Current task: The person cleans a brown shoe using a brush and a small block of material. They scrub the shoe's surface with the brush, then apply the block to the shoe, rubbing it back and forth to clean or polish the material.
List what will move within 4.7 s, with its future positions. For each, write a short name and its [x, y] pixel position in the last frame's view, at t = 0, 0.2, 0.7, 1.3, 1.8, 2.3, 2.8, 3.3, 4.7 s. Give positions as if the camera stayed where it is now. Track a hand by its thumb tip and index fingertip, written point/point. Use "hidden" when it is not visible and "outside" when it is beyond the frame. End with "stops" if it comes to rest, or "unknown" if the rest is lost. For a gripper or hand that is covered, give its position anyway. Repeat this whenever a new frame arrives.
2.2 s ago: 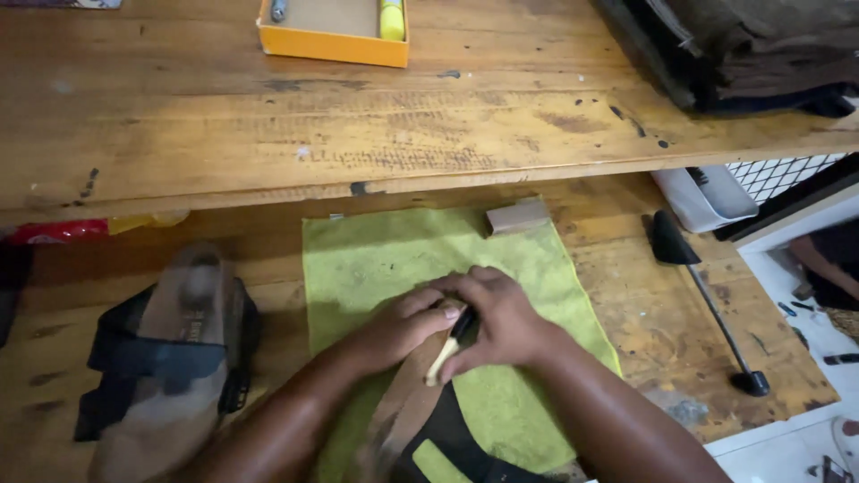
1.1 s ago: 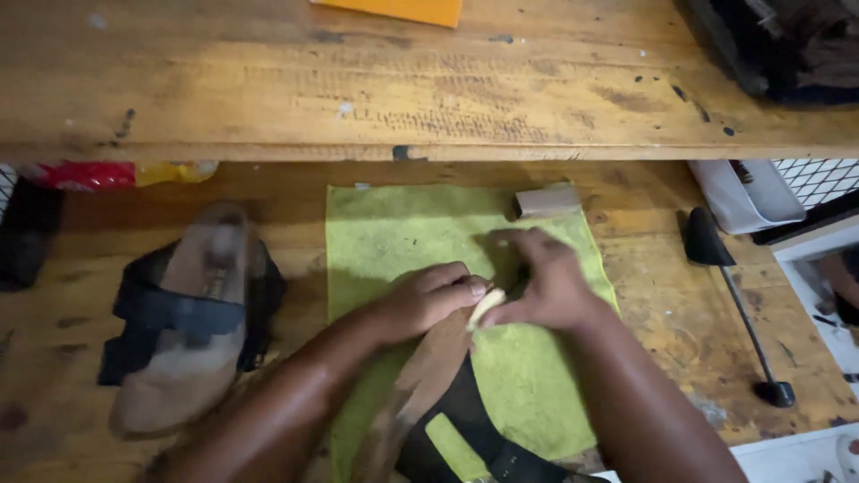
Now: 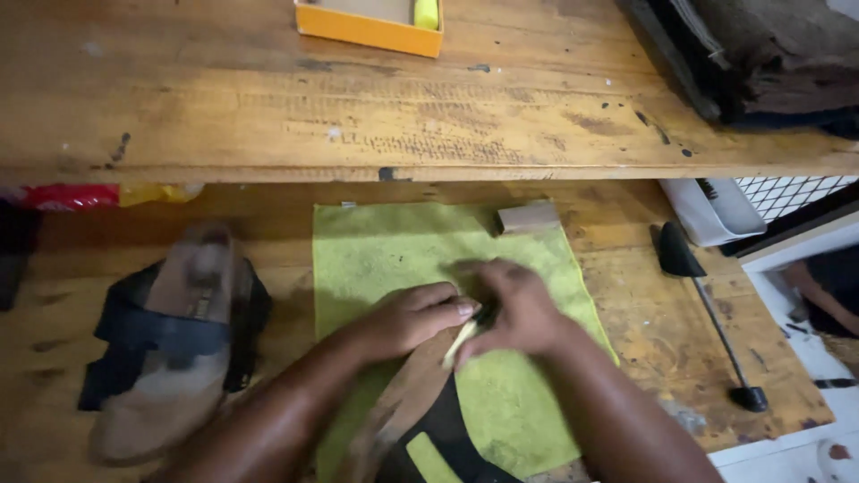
small pale yellow cleaning block: [459, 342] [448, 352] [479, 318] [477, 319] [446, 359] [469, 324] [466, 332] [447, 353] [474, 320]
right hand: [454, 370]/[451, 264] [442, 384]/[435, 275] [477, 337]/[492, 244] [479, 342]/[487, 247] [447, 386]/[440, 268] [467, 347]/[476, 241] [465, 352]/[472, 245] [440, 379]/[443, 261] [467, 342]/[483, 242]

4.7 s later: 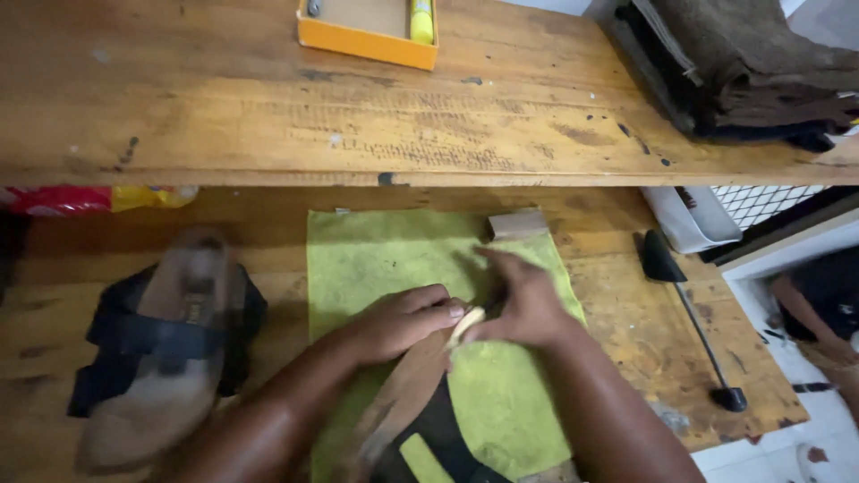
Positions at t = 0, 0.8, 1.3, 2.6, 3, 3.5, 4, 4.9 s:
small pale yellow cleaning block: [466, 323] [431, 364] [469, 319] [461, 331] [431, 368] [465, 324] [451, 344] [442, 360]
right hand: [459, 346]/[475, 247] [427, 388]/[429, 278] [470, 336]/[488, 242] [451, 352]/[465, 252] [428, 391]/[429, 271] [464, 344]/[479, 247] [449, 361]/[458, 257] [438, 385]/[441, 259]

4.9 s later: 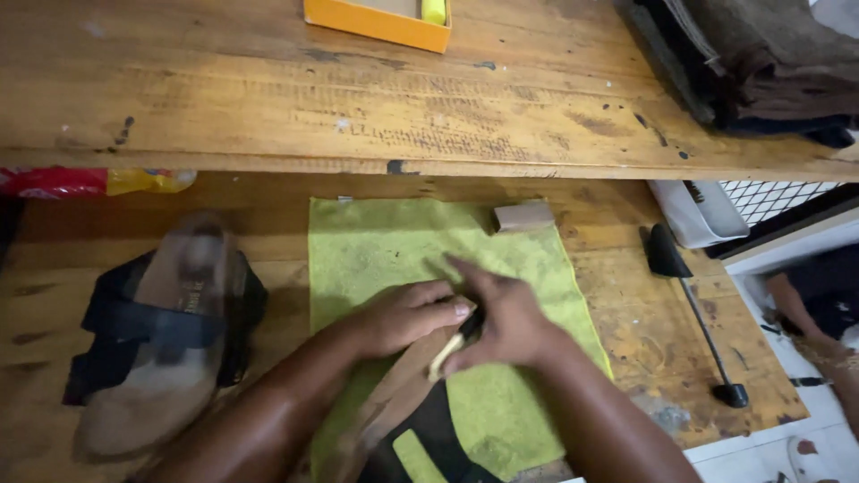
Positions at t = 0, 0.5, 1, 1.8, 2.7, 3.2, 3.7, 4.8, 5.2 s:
small pale yellow cleaning block: [446, 354] [462, 334] [457, 346] [449, 348] [458, 338] [467, 327] [436, 358] [457, 336] [441, 360]
right hand: [442, 379]/[445, 252] [457, 352]/[475, 235] [452, 368]/[458, 250] [435, 370]/[447, 251] [447, 363]/[462, 246] [467, 347]/[482, 242] [426, 381]/[435, 257] [452, 356]/[468, 252] [430, 384]/[435, 262]

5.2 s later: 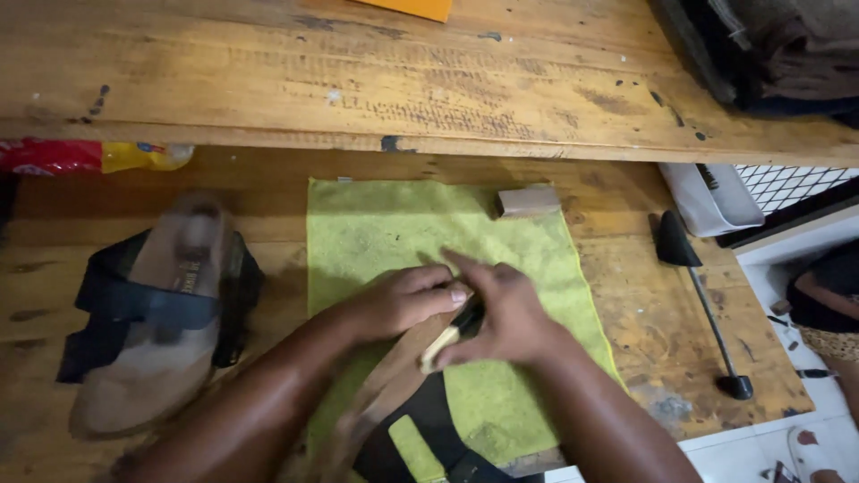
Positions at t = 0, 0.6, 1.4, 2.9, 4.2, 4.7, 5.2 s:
small pale yellow cleaning block: [439, 346] [438, 348] [458, 319] [448, 329] [427, 355] [458, 312] [448, 323]
right hand: [428, 370]/[435, 247] [430, 374]/[442, 251] [447, 344]/[477, 232] [425, 349]/[476, 219] [424, 383]/[448, 244] [436, 350]/[471, 225] [437, 340]/[475, 223]

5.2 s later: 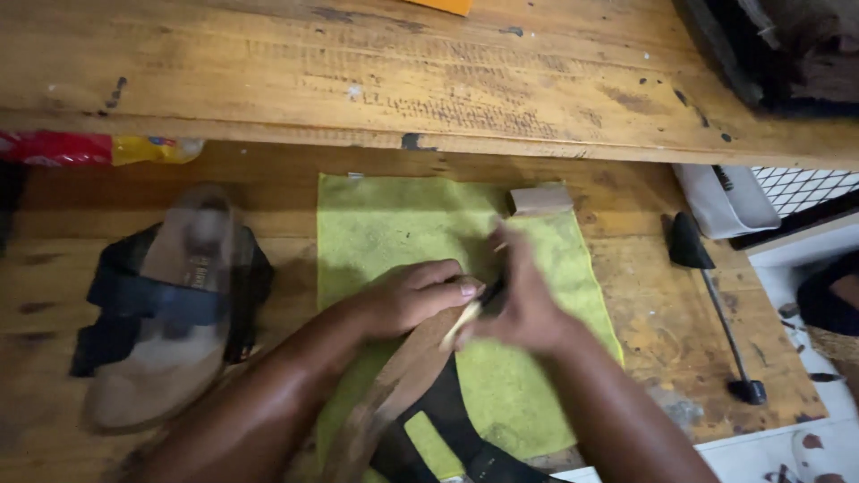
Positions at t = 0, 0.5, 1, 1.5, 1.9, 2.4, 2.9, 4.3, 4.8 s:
small pale yellow cleaning block: [460, 323] [448, 338] [476, 305] [440, 347] [452, 341] [468, 318] [464, 324] [473, 310] [449, 339]
right hand: [448, 341]/[489, 223] [432, 353]/[471, 227] [467, 313]/[524, 189] [434, 366]/[473, 225] [433, 360]/[472, 216] [460, 330]/[510, 207] [443, 340]/[494, 201] [467, 317]/[521, 200] [438, 364]/[481, 216]

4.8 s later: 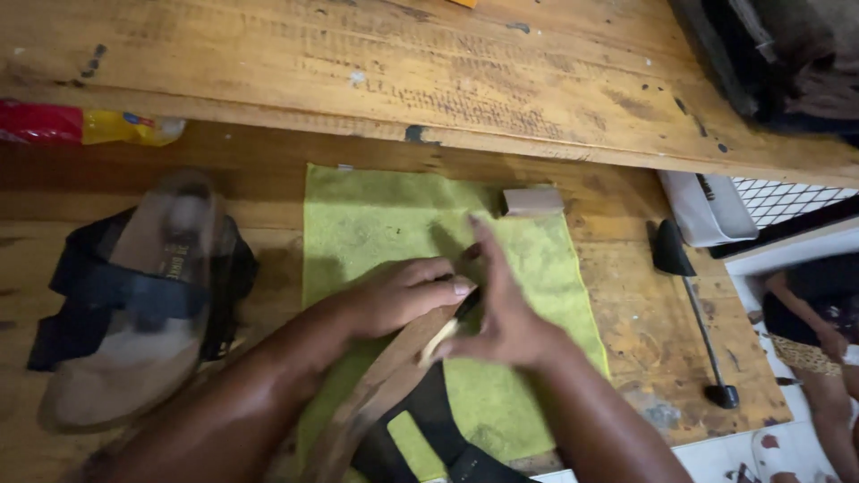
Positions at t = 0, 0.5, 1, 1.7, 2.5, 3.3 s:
small pale yellow cleaning block: [439, 339] [460, 312] [443, 336] [455, 320] [444, 329] [438, 340]
right hand: [426, 364]/[476, 215] [441, 329]/[501, 198] [430, 354]/[481, 211] [443, 330]/[493, 198] [435, 347]/[496, 197] [427, 366]/[479, 200]

